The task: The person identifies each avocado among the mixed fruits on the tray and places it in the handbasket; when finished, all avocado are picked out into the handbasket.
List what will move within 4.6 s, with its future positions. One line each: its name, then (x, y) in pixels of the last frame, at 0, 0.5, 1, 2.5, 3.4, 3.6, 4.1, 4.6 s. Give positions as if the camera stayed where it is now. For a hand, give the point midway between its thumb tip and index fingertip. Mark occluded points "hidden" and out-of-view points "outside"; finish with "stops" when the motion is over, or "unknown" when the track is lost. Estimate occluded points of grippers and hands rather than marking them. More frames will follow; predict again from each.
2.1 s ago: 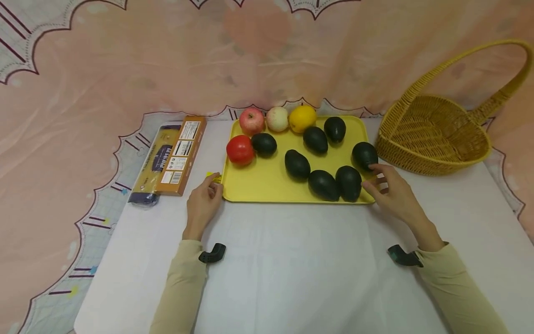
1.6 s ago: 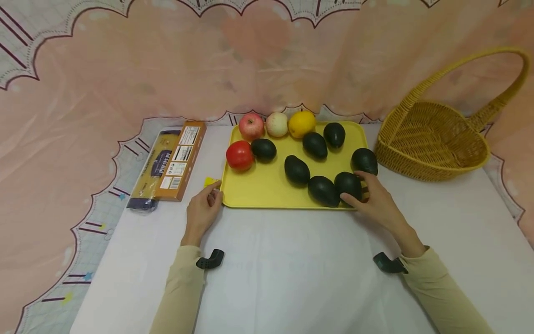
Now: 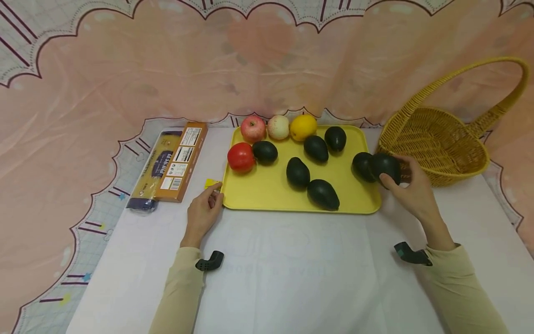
dark green avocado: (385, 169) (400, 161) (417, 148) (400, 138) (394, 143) stops
right hand: (382, 167) (399, 160) (418, 144) (392, 133) (395, 134) (396, 136) (373, 147) (359, 160)

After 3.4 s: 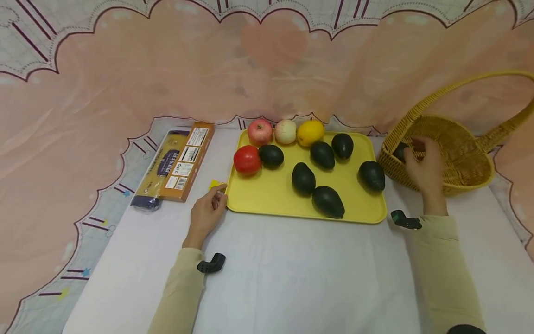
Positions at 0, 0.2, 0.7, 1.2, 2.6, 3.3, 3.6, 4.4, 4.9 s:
dark green avocado: (371, 176) (371, 176) (371, 176) (372, 175) (377, 162) (396, 158) (405, 157) (426, 153) (426, 155)
right hand: (404, 143) (405, 145) (381, 155) (366, 167) (369, 161) (389, 158) (398, 157) (423, 149) (425, 150)

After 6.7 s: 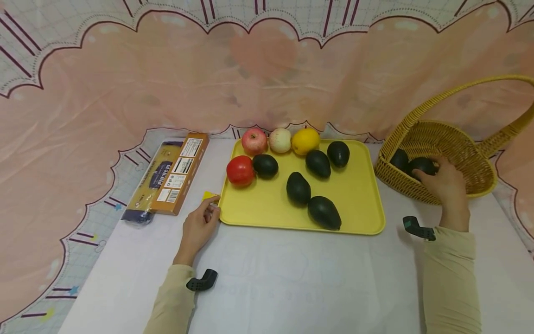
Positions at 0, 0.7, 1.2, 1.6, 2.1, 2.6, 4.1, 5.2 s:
dark green avocado: (421, 169) (421, 169) (423, 165) (442, 161) stops
dark green avocado: (324, 212) (324, 212) (324, 212) (324, 212) (324, 212) (324, 212) (329, 211) (391, 175)
right hand: (417, 161) (417, 159) (418, 155) (404, 155) (383, 159) (360, 169) (316, 211) (383, 173)

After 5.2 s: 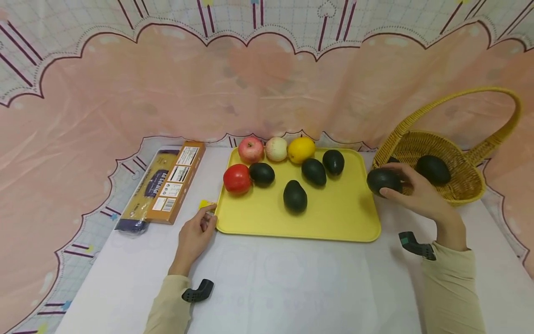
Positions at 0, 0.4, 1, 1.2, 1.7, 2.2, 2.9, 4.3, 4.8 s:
dark green avocado: (385, 182) (405, 177) (419, 174) (421, 177) (416, 182) stops
right hand: (377, 180) (395, 174) (411, 169) (412, 170) (407, 179) (403, 181) (406, 177) (365, 188) (340, 189)

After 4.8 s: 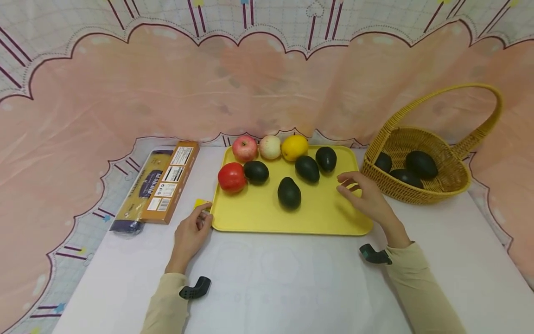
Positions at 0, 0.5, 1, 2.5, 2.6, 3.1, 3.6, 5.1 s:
dark green avocado: (289, 193) (289, 193) (289, 194) (303, 194) (307, 192) (326, 184) (350, 175) (412, 170)
right hand: (332, 185) (303, 189) (285, 191) (291, 193) (295, 192) (314, 184) (339, 171) (402, 162)

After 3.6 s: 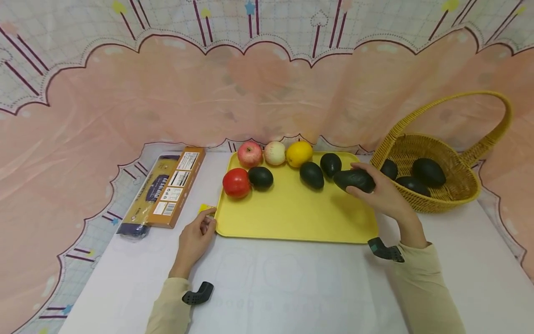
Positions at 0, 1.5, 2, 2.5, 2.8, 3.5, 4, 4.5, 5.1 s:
dark green avocado: (355, 181) (418, 177) (435, 181) (441, 184) (440, 184) (433, 184) stops
right hand: (343, 177) (408, 169) (425, 170) (433, 176) (433, 176) (423, 179) (420, 178) (420, 175) (417, 172)

